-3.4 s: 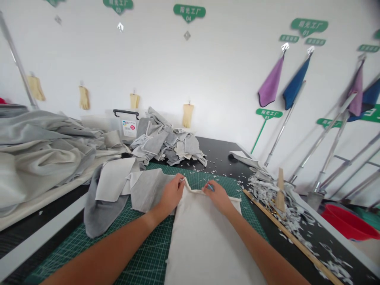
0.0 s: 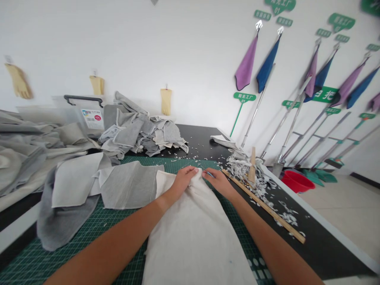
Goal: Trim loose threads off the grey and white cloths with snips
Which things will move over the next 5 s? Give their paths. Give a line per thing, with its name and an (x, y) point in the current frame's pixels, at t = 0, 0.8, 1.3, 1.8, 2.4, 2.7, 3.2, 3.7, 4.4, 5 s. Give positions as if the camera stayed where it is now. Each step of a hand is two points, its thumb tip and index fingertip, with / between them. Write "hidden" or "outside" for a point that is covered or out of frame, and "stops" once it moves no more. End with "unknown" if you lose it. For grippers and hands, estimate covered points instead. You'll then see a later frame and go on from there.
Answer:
white cloth: (195, 234) (192, 240) (193, 239) (194, 236) (194, 236) (194, 234) (193, 233) (193, 233) (192, 229) (174, 197)
blue-handled thread snips: (208, 173) (208, 175) (208, 174) hidden hidden hidden hidden hidden (205, 177) (214, 181)
left hand: (198, 170)/(199, 172) (201, 173)/(202, 175) (199, 171)/(200, 174) (199, 171)/(200, 174) (199, 171)/(200, 174) (199, 171)/(201, 174) (198, 171)/(200, 173) (199, 171)/(200, 174) (194, 164)/(196, 169) (166, 111)/(167, 117)
right hand: (204, 173)/(204, 177) (204, 175)/(203, 178) (203, 174)/(204, 179) (204, 172)/(207, 181) (203, 172)/(206, 181) (203, 173)/(205, 180) (202, 173)/(205, 180) (204, 172)/(204, 181) (199, 180)/(207, 184) (208, 190)/(216, 191)

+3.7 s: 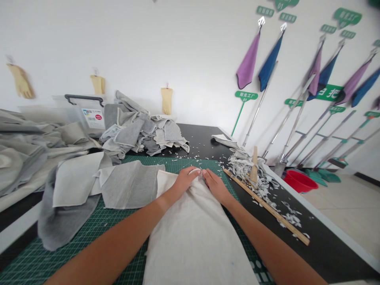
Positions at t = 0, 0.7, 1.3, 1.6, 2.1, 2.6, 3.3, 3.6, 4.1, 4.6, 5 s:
white cloth: (195, 234) (193, 230) (175, 197) (171, 174) (147, 164) (171, 222) (179, 224) stops
blue-handled thread snips: hidden (207, 177) (216, 181) (231, 163) (291, 143) (249, 161) (211, 178) (211, 176) (214, 176) stops
left hand: (200, 170)/(202, 174) (196, 164)/(197, 168) (167, 109)/(168, 116) (119, 68)/(125, 81) (2, 23)/(30, 25) (152, 154)/(152, 156) (203, 181)/(203, 186) (204, 183)/(203, 184) (206, 181)/(200, 180) (204, 182)/(203, 182) (203, 179)/(201, 184)
right hand: (206, 172)/(206, 180) (201, 179)/(208, 184) (210, 190)/(218, 191) (222, 167)/(229, 173) (272, 143)/(282, 158) (217, 169)/(230, 179) (204, 179)/(207, 186) (206, 179)/(208, 185) (209, 177)/(210, 183) (209, 178)/(209, 181) (206, 177)/(206, 180)

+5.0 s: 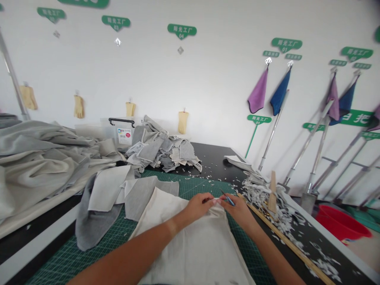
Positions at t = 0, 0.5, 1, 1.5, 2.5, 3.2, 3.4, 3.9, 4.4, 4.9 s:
right hand: (219, 200)/(219, 203) (220, 199)/(220, 202) (220, 199)/(220, 202) (220, 200)/(220, 203) (221, 199)/(220, 204) (221, 198)/(223, 209) (220, 198)/(224, 210) (219, 199)/(223, 210) stops

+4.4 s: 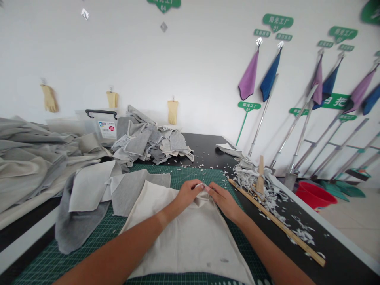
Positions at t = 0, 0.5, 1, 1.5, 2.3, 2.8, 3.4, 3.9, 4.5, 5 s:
white cloth: (185, 234) (185, 234) (185, 234) (186, 229) (184, 180) (188, 192) (183, 221) (184, 229) (183, 232) (183, 235)
blue-handled thread snips: hidden hidden hidden (212, 193) (262, 162) (337, 145) (219, 178) (212, 186) (210, 187) (210, 188)
left hand: (204, 186)/(204, 190) (204, 186)/(204, 190) (204, 185)/(204, 190) (199, 169)/(201, 172) (151, 102)/(156, 108) (101, 60)/(116, 71) (194, 174)/(194, 170) (201, 189)/(201, 189) (199, 189)/(200, 191) (199, 186)/(199, 189)
right hand: (209, 188)/(213, 197) (209, 188)/(211, 196) (208, 187)/(208, 193) (206, 196)/(208, 202) (247, 162)/(257, 174) (301, 141)/(317, 164) (209, 178)/(213, 184) (205, 185)/(208, 193) stops

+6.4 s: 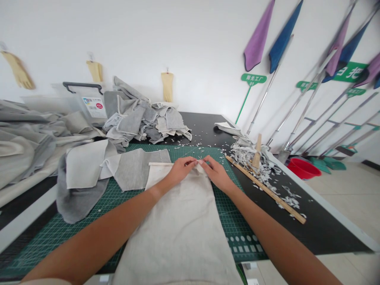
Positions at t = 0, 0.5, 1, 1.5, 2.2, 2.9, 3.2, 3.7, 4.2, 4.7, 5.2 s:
white cloth: (179, 224) (179, 223) (179, 222) (179, 221) (179, 221) (179, 220) (179, 220) (179, 217) (179, 215) (183, 202) (187, 164)
blue-handled thread snips: (207, 162) (206, 163) hidden hidden hidden hidden hidden hidden hidden (209, 165) (230, 153)
left hand: (198, 161)/(200, 164) (197, 161)/(199, 164) (196, 161)/(199, 163) (196, 162)/(199, 164) (197, 163)/(198, 167) (196, 162)/(198, 166) (196, 163)/(198, 166) (197, 163)/(197, 167) (196, 161)/(198, 164) (187, 140)/(190, 144) (138, 81)/(147, 89)

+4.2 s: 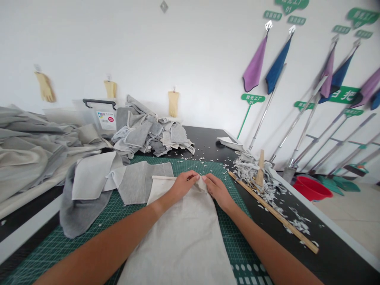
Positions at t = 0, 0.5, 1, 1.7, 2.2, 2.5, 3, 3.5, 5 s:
white cloth: (181, 235) (185, 221) (192, 180) (180, 164) (180, 171) (182, 178) (183, 197) (183, 194) (199, 200)
blue-handled thread snips: hidden (212, 181) (233, 170) (257, 154) (256, 151) (258, 151) (263, 152) (270, 152) (273, 126)
left hand: (199, 176)/(201, 180) (191, 155)/(194, 159) (155, 108)/(161, 113) (132, 85)/(138, 95) (141, 90)/(147, 101) (147, 103)/(149, 113) (126, 183)/(125, 186) (121, 170)/(123, 178) (186, 133)/(191, 141)

